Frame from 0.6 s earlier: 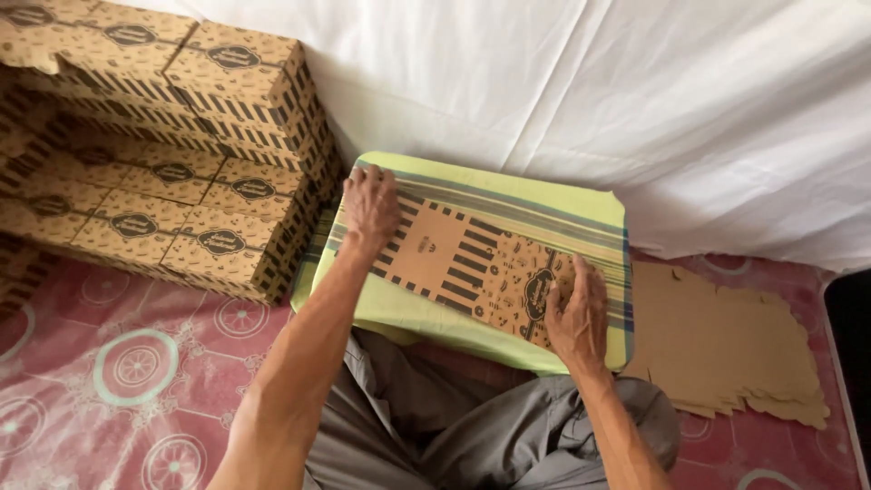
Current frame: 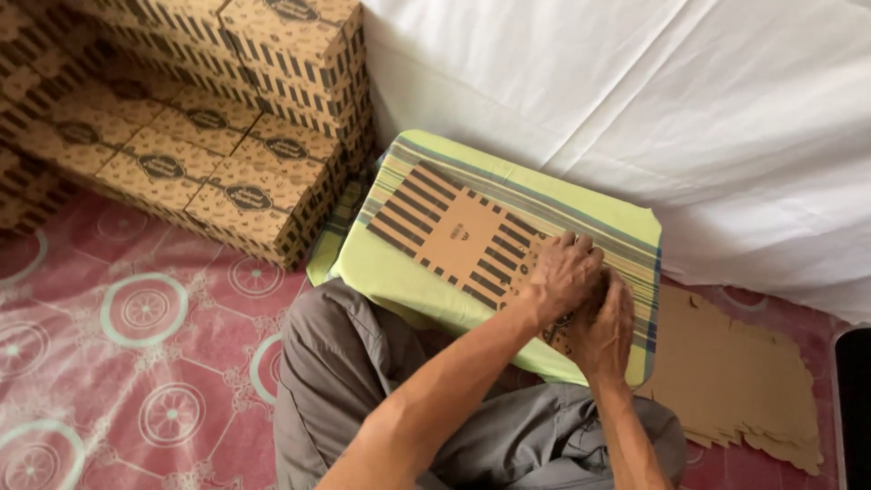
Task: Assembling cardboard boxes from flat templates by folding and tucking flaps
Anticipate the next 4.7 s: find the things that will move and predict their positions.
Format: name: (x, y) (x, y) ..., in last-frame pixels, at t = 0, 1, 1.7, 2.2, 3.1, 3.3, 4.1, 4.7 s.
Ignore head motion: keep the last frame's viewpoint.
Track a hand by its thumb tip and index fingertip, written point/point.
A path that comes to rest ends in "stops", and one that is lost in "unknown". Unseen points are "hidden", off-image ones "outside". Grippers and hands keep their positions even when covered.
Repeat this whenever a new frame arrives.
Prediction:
left hand: (595, 270)/(584, 266) (523, 245)/(523, 233) (390, 215)/(385, 217) (510, 321)/(519, 314) (433, 260)/(426, 270) (524, 311)/(533, 306) (463, 231)/(466, 229) (476, 186)/(475, 188)
right hand: (588, 293)/(610, 264) (581, 292)/(598, 265) (533, 301)/(575, 258) (532, 303)/(571, 257) (541, 301)/(551, 262) (544, 299)/(547, 263) (522, 308)/(544, 261) (527, 310)/(556, 259)

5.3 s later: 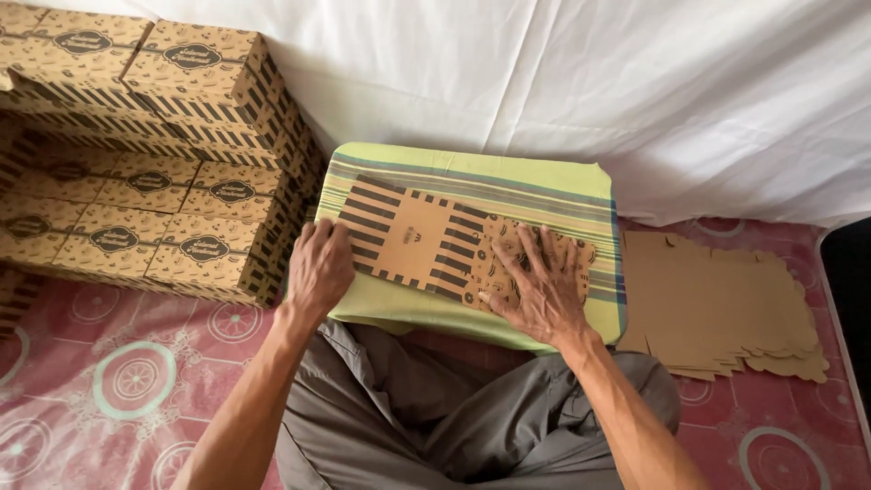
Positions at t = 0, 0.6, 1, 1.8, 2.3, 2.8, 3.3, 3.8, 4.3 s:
left hand: (348, 240)/(342, 244) (362, 186)/(360, 184) (380, 201)/(376, 206) (408, 271)/(414, 276) (561, 338)/(573, 333) (429, 289)/(437, 287) (553, 333)/(565, 329) (445, 244)/(456, 230) (517, 241)/(524, 229)
right hand: (487, 297)/(495, 244) (488, 294)/(498, 245) (488, 296)/(499, 246) (559, 279)/(556, 247) (561, 274)/(557, 245) (563, 270)/(559, 245) (558, 274)/(566, 242) (570, 269)/(581, 238) (596, 270)/(585, 242)

